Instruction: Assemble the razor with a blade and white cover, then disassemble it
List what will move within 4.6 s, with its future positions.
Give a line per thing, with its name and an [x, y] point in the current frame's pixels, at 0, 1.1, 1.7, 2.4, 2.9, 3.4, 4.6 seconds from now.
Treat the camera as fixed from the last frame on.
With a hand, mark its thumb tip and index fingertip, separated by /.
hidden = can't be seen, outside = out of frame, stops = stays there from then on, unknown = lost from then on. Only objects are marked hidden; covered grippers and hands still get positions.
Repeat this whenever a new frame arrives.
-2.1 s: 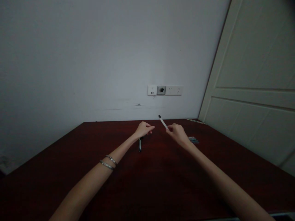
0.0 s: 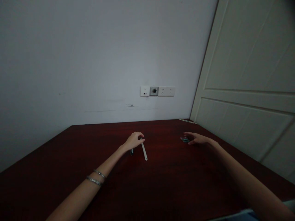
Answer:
small plastic blade cartridge pack: [185, 140] [155, 141] [152, 143] stops
left hand: [144, 140]/[144, 138] [154, 147]/[152, 139] [150, 148]/[148, 141] [145, 140]/[144, 137] [130, 136]/[130, 138] [122, 135]/[123, 136] [120, 139]/[117, 135]
right hand: [190, 143]/[182, 133] [158, 146]/[153, 133] [157, 146]/[154, 133] [150, 150]/[155, 154] [143, 154]/[147, 155] [153, 134]/[155, 136] [162, 136]/[161, 135]

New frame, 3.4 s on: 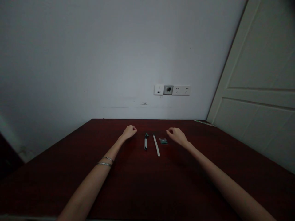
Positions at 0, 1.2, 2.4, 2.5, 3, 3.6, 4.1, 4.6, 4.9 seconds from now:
black and silver razor handle: [146, 143] [146, 143] [146, 143] [146, 143] [148, 134] [154, 130] [155, 132] [156, 135] [155, 138]
dark razor blade head: [147, 135] [147, 135] [147, 135] [147, 135] [149, 128] [155, 122] [155, 123] [155, 123] [154, 126]
left hand: [136, 130]/[136, 131] [134, 133]/[131, 130] [149, 144]/[144, 142] [149, 144]/[144, 143] [148, 138]/[147, 140] [154, 133]/[152, 136] [154, 133]/[153, 138] [147, 119]/[150, 125] [147, 123]/[152, 126]
right hand: [166, 131]/[168, 134] [175, 135]/[174, 134] [175, 135]/[174, 134] [175, 135]/[174, 134] [175, 135]/[173, 134] [157, 127]/[154, 128] [155, 131]/[153, 131] [155, 129]/[154, 131] [153, 132]/[153, 134]

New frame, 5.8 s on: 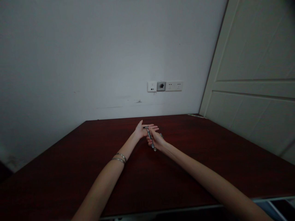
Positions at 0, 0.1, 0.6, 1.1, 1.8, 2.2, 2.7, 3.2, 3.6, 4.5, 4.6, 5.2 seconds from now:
black and silver razor handle: [150, 137] [151, 137] [151, 137] [151, 136] [151, 133] [150, 134] [154, 131] [154, 132] [154, 131] [150, 129] [149, 129] [144, 127]
white toothbrush: [154, 148] [154, 148] [154, 148] [154, 148] [154, 148] [154, 148] [154, 148] [154, 148] [154, 148] [154, 148] [154, 148] [150, 141]
dark razor blade head: [146, 128] [146, 128] [148, 127] [147, 127] [146, 124] [147, 124] [143, 133] [142, 136] stops
left hand: [143, 121]/[154, 124] [143, 121]/[154, 124] [145, 122]/[155, 124] [144, 122]/[154, 124] [144, 122]/[151, 122] [145, 123]/[150, 121] [145, 138]/[146, 128] [144, 141]/[145, 130] [144, 136]/[144, 127] [153, 133]/[152, 129] [152, 132]/[152, 129] [148, 130]/[147, 129]
right hand: [149, 127]/[148, 134] [149, 128]/[148, 134] [149, 127]/[149, 134] [149, 126]/[148, 134] [149, 125]/[148, 133] [149, 125]/[147, 134] [154, 122]/[149, 129] [152, 123]/[149, 130] [153, 124]/[149, 128] [149, 128]/[149, 127] [149, 128]/[149, 126] [150, 140]/[152, 139]

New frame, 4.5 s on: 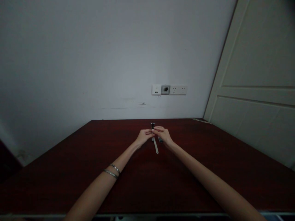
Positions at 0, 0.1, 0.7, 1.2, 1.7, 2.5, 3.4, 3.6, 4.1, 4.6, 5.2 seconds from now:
black and silver razor handle: [153, 131] [153, 131] [148, 129] stops
white toothbrush: [155, 144] [155, 144] [154, 142] [157, 129] [155, 122] [157, 123] [162, 123] [159, 122] [159, 124] [163, 124] [162, 123]
left hand: [156, 135]/[156, 131] [155, 134]/[155, 131] [151, 132]/[151, 130] [151, 132]/[151, 130] [149, 132]/[149, 131] stops
right hand: [152, 130]/[153, 129] [152, 130]/[152, 128] [153, 142]/[155, 141] [159, 132]/[156, 128] [167, 127]/[158, 121] [168, 126]/[160, 122] [169, 126]/[162, 121] [169, 126]/[161, 121] [167, 127]/[160, 122] [169, 127]/[162, 122] [170, 127]/[163, 121]

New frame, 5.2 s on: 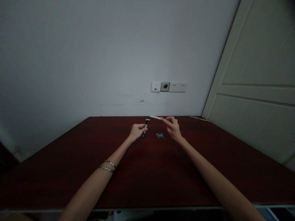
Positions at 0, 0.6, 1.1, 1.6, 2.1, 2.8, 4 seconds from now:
white toothbrush: [161, 118] [158, 120] [157, 121] [160, 120] [161, 120] [154, 130] [154, 135]
left hand: [147, 129]/[148, 127] [151, 131]/[150, 132] [152, 131]/[151, 133] [152, 130]/[151, 131] [151, 128]/[151, 127] [153, 130]/[153, 130] [151, 131]/[151, 131]
right hand: [168, 124]/[161, 118] [166, 125]/[158, 119] [166, 125]/[158, 120] [168, 126]/[161, 120] [162, 121]/[159, 118] [153, 133]/[153, 136] [153, 134]/[152, 138]

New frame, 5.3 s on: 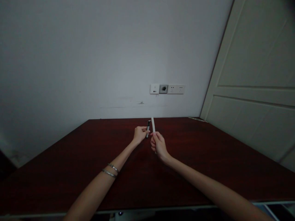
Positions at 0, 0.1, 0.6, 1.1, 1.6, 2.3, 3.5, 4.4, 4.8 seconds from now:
white toothbrush: [154, 132] [153, 134] [152, 137] [155, 132] [155, 131] [159, 122] [165, 129] [161, 129] [162, 121]
right hand: [153, 135]/[152, 139] [152, 135]/[152, 139] [152, 135]/[151, 139] [153, 135]/[152, 139] [153, 134]/[153, 138] [161, 122]/[161, 126] [165, 129]/[166, 134] [162, 129]/[163, 133] [163, 123]/[161, 127]

